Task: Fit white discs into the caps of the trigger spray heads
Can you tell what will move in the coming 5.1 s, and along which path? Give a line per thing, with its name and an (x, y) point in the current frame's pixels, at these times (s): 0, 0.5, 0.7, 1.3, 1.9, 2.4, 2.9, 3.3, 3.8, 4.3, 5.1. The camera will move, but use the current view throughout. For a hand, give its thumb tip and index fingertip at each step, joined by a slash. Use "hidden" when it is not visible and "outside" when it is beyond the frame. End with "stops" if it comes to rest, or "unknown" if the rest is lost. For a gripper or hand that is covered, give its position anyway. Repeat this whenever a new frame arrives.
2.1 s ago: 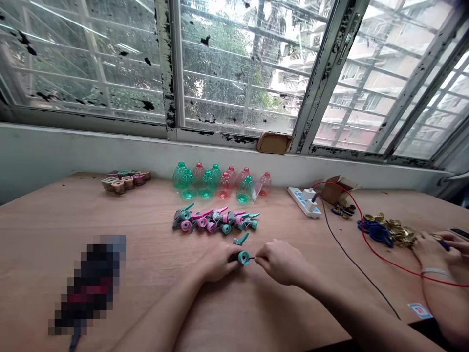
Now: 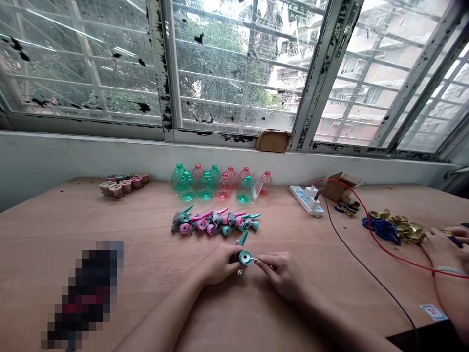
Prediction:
metal tweezers: (256, 260) (256, 258) (257, 255) (303, 245) (264, 222) (263, 240) (262, 264) (261, 251) (261, 265) stops
teal and grey spray head: (242, 253) (242, 254) (243, 255) (243, 256) (226, 274) (193, 264) (185, 256) stops
teal and grey spray head: (251, 223) (251, 223) (251, 223) (251, 223) (251, 223) (263, 219) (251, 262) (246, 261) (248, 260) (249, 261) (252, 261)
small white disc: (245, 258) (246, 258) (251, 254) (297, 246) stops
left hand: (246, 266)/(246, 267) (245, 267)/(248, 266) (245, 268)/(247, 267) (245, 267)/(244, 268) (232, 292)/(223, 278) (211, 256)/(207, 243) (255, 281)/(256, 244) (248, 273)/(252, 262) (249, 272)/(258, 269) (250, 273)/(261, 266) (252, 272)/(262, 268)
right hand: (258, 261)/(254, 269) (254, 259)/(247, 265) (260, 259)/(252, 261) (310, 244)/(315, 253) (264, 228)/(261, 224) (263, 221)/(264, 220) (257, 275)/(253, 262) (269, 255)/(260, 259) (276, 269)/(276, 278) (272, 265)/(274, 272) (273, 266)/(277, 275)

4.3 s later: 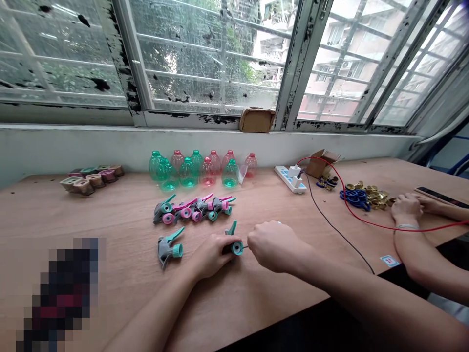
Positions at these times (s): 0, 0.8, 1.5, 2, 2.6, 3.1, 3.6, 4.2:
right hand: (255, 245)/(257, 251) (255, 246)/(260, 253) (258, 247)/(267, 259) (261, 248)/(255, 247) (254, 245)/(262, 255) (256, 245)/(265, 258) (258, 247)/(264, 257) (262, 244)/(251, 244)

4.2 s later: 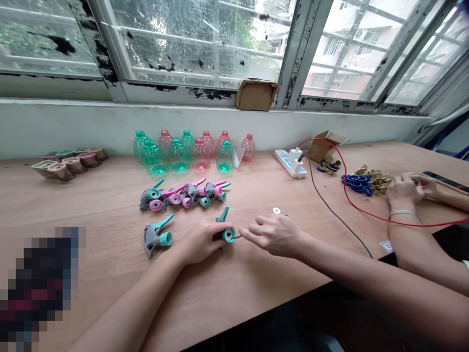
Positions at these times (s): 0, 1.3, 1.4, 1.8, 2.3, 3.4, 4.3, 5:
metal tweezers: (238, 237) (236, 232) (237, 232) (238, 232) (236, 233) (246, 223) (257, 204) hidden
teal and grey spray head: (225, 231) (221, 226) (222, 228) (222, 226) (221, 227) (222, 228) (218, 228) (136, 233)
small white disc: (229, 235) (225, 229) (226, 231) (226, 229) (225, 231) (240, 220) hidden (276, 209)
left hand: (229, 239)/(236, 236) (224, 236)/(230, 230) (224, 235)/(231, 229) (228, 235)/(231, 229) (223, 237)/(232, 229) (223, 237)/(233, 232) (212, 240)/(224, 229) (144, 234)/(158, 215)
right hand: (255, 232)/(244, 232) (239, 234)/(241, 250) (238, 235)/(239, 249) (240, 236)/(243, 251) (238, 235)/(245, 250) (250, 228)/(242, 229) (261, 208)/(261, 215) (213, 196)/(218, 182)

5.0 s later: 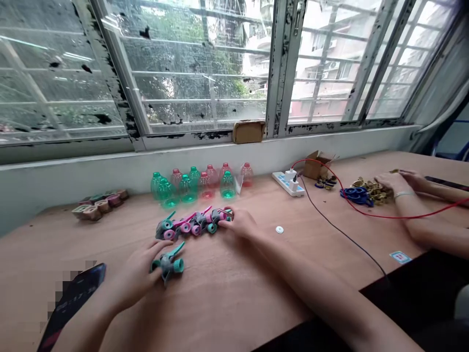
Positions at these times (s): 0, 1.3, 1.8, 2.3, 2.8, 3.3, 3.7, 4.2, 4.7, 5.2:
metal tweezers: hidden (250, 242) (249, 249) (249, 253) (252, 258) (251, 258) (250, 253) (248, 251) (252, 250) (288, 227)
teal and grey spray head: (155, 263) (148, 275) stops
pink and grey spray head: (228, 215) (239, 263) (232, 249) (238, 253) stops
small white disc: hidden hidden (236, 251) (242, 256) (241, 257) (240, 256) (238, 251) (239, 250) (244, 248) (279, 230)
left hand: (163, 263)/(174, 244) (236, 272)/(248, 257) (241, 261)/(244, 247) (242, 262)/(250, 255) (242, 263)/(249, 258) (242, 262)/(248, 256) (244, 260)/(244, 253) (246, 258)/(246, 253) (246, 260)/(247, 250) (245, 262)/(246, 252)
right hand: (220, 223)/(223, 209) (255, 245)/(251, 247) (257, 250)/(257, 255) (256, 260)/(259, 267) (258, 259)/(260, 269) (257, 260)/(259, 271) (255, 258)/(251, 263) (252, 254)/(248, 263) (256, 256)/(250, 256) (292, 229)/(291, 231)

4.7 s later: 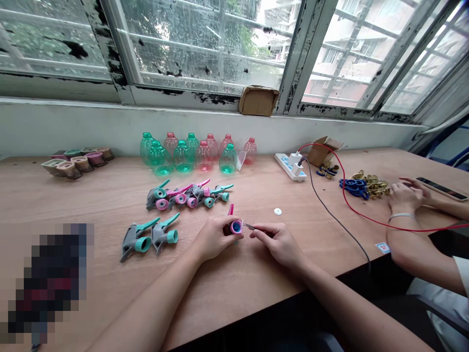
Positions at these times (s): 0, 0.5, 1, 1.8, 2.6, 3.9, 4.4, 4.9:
metal tweezers: (250, 227) (286, 208) (266, 200) hidden (242, 219) (246, 230) (246, 227) (245, 232)
pink and grey spray head: (233, 225) (234, 226) (236, 232) (154, 226) stops
teal and grey spray head: (221, 196) (221, 196) (221, 196) (223, 194) (233, 221) (230, 228) stops
small white disc: (243, 224) (277, 210) stops
left hand: (242, 235)/(243, 226) (241, 238)/(243, 228) (236, 240)/(244, 232) (158, 231)/(170, 217) (237, 229)/(239, 224) (233, 239)/(232, 241) stops
right hand: (254, 232)/(246, 232) (291, 210)/(288, 212) (272, 205)/(267, 207) (222, 200)/(227, 197) (235, 228)/(233, 218) (251, 227)/(261, 236) (255, 228)/(258, 235) (250, 229)/(260, 239)

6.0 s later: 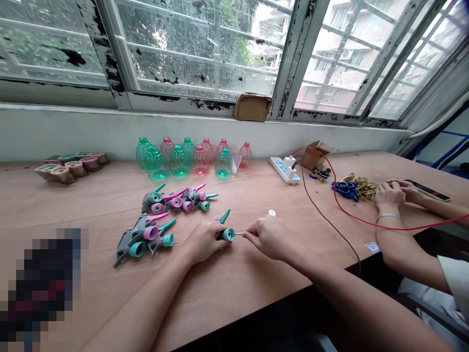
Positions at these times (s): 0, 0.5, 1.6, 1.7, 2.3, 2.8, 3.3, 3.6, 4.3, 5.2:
right hand: (245, 233)/(255, 242) (247, 231)/(253, 239) (245, 234)/(255, 244) (246, 237)/(256, 244) (253, 237)/(252, 239) (245, 231)/(255, 241) (248, 233)/(256, 242) (247, 234)/(255, 243) (249, 237)/(245, 235) (246, 231)/(254, 239)

